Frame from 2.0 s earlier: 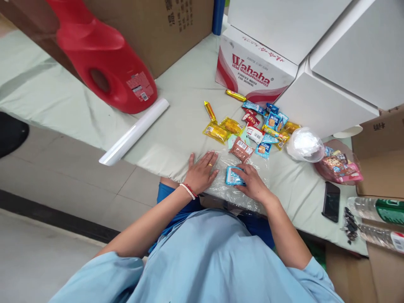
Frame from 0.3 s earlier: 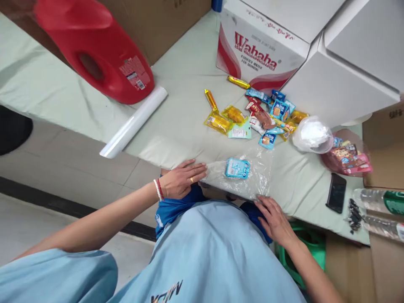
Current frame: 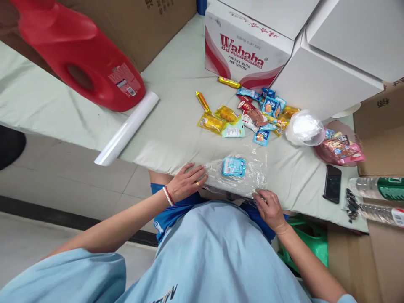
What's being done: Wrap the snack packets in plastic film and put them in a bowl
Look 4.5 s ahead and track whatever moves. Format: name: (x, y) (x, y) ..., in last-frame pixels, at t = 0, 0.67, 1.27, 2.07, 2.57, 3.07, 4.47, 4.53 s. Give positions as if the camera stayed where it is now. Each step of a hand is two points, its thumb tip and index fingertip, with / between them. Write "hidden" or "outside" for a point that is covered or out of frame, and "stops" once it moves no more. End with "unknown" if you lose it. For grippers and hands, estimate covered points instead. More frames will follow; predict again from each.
clear plastic film sheet: (236, 174) (236, 170) (234, 160) (234, 160) (231, 164) (233, 168) (233, 162) (231, 163)
left hand: (203, 185)/(208, 180) (208, 183)/(213, 171) (204, 157)/(201, 161) (234, 168)/(238, 163) (229, 171)/(230, 172) (211, 155)/(210, 151) (238, 178)/(241, 174) (236, 180)/(238, 177)
right hand: (259, 202)/(250, 196) (262, 160)/(260, 165) (262, 156)/(262, 157) (239, 145)/(238, 145) (240, 176)/(228, 169) (239, 179)/(227, 176) (244, 164)/(242, 168) (238, 161)/(236, 165)

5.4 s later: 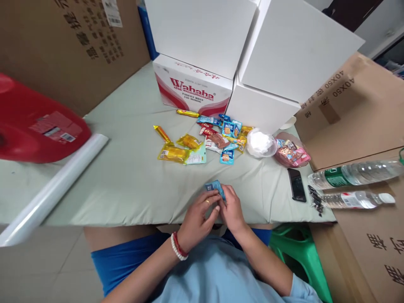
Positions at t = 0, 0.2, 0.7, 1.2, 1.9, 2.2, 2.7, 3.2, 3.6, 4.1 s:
blue snack packet stack: (215, 189) (235, 188) (294, 137) (286, 144) stops
clear plastic film sheet: (215, 189) (235, 188) (294, 137) (286, 144) stops
clear plastic film sheet: hidden hidden hidden hidden (287, 142) (221, 201) (228, 192) (211, 217) (219, 209) (204, 215)
small crumpled piece of plastic film: hidden hidden hidden hidden hidden hidden (187, 201) (231, 206) (219, 200) hidden
left hand: (216, 207)/(223, 198) (197, 204)/(202, 201) (166, 205)/(172, 200) (164, 206)/(171, 200) (165, 206)/(171, 203) (212, 214)/(208, 196) (196, 195)/(193, 199) (225, 197)/(227, 204) (222, 194)/(217, 198) (204, 206)/(198, 210)
right hand: (218, 196)/(214, 187) (240, 188)/(240, 182) (299, 132)/(298, 135) (294, 131)/(291, 130) (284, 146)/(285, 147) (220, 207)/(223, 205) (235, 195)/(238, 195) (236, 210)/(236, 212) (221, 217)/(220, 210) unknown

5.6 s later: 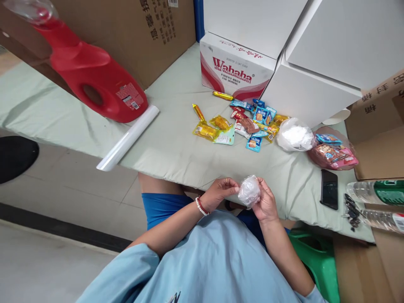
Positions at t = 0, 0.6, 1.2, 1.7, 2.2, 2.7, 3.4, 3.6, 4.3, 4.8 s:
clear plastic film sheet: (249, 191) (247, 182) (239, 189) (246, 182) (240, 188) (245, 199) (249, 183) (239, 182) (242, 185) (246, 186)
left hand: (240, 189)/(237, 186) (240, 190)/(242, 190) (224, 171)/(221, 173) (236, 184)/(237, 185) (226, 168)/(230, 174) (241, 191)/(238, 188) (225, 173)/(220, 176) (223, 167)/(219, 170) (236, 172)/(226, 164) (231, 172)/(226, 168)
right hand: (257, 181)/(257, 183) (255, 179)/(257, 182) (256, 186)/(252, 184) (257, 184)/(256, 183) (255, 185)/(251, 183) (259, 183)/(254, 181) (283, 195)/(278, 196) (270, 194)/(262, 195) (251, 179)/(252, 179) (274, 183)/(273, 182)

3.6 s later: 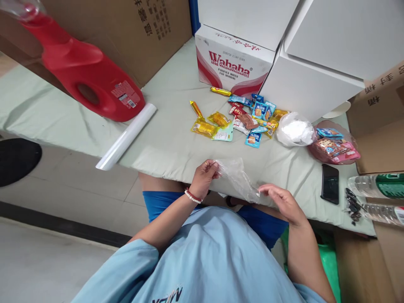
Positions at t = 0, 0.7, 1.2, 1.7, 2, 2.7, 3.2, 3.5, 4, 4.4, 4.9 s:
clear plastic film sheet: (237, 178) (241, 182) (245, 182) (247, 184) (240, 180) (248, 178) (246, 171) (243, 173) stops
left hand: (221, 163)/(217, 167) (234, 168)/(225, 160) (229, 168)/(224, 164) (232, 169)/(230, 170) (215, 163)/(210, 165) (227, 168)/(229, 160) (228, 158)/(231, 153) (223, 153)/(225, 146) (235, 169)/(236, 157) (231, 167)/(232, 153) (225, 167)/(225, 152)
right hand: (269, 190)/(261, 191) (250, 175)/(251, 175) (273, 179)/(273, 178) (257, 183)/(264, 167) (271, 160)/(269, 164) (273, 161)/(273, 160) (241, 197)/(235, 183) (249, 214)/(243, 200) (245, 213)/(240, 202) (249, 171)/(249, 160) (255, 140)/(264, 136)

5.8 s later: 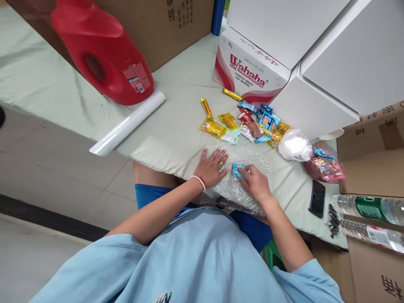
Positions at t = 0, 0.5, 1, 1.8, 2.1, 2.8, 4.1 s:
blue snack packet: (263, 139) (263, 139) (255, 151) (240, 172) (239, 172) (243, 171) (243, 171)
pink bowl of wrapped snacks: (324, 163) (324, 163) (324, 163) (324, 163) (324, 163) (324, 163) (335, 136)

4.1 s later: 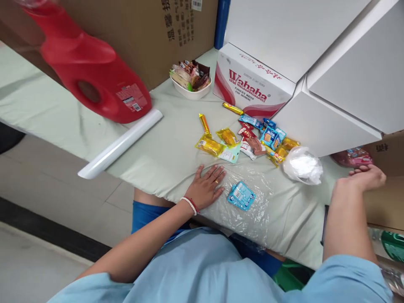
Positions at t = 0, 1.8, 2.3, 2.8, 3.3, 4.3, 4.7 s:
blue snack packet: (270, 136) (270, 136) (270, 136) (270, 136) (273, 139) (234, 192) (232, 195)
white plastic bowl: (191, 84) (239, 108) (276, 159) (310, 208) (314, 220) stops
bunch of assorted snack packets: (191, 74) (226, 116) (238, 121) stops
right hand: (371, 167)/(369, 164) (266, 130)/(273, 133) unknown

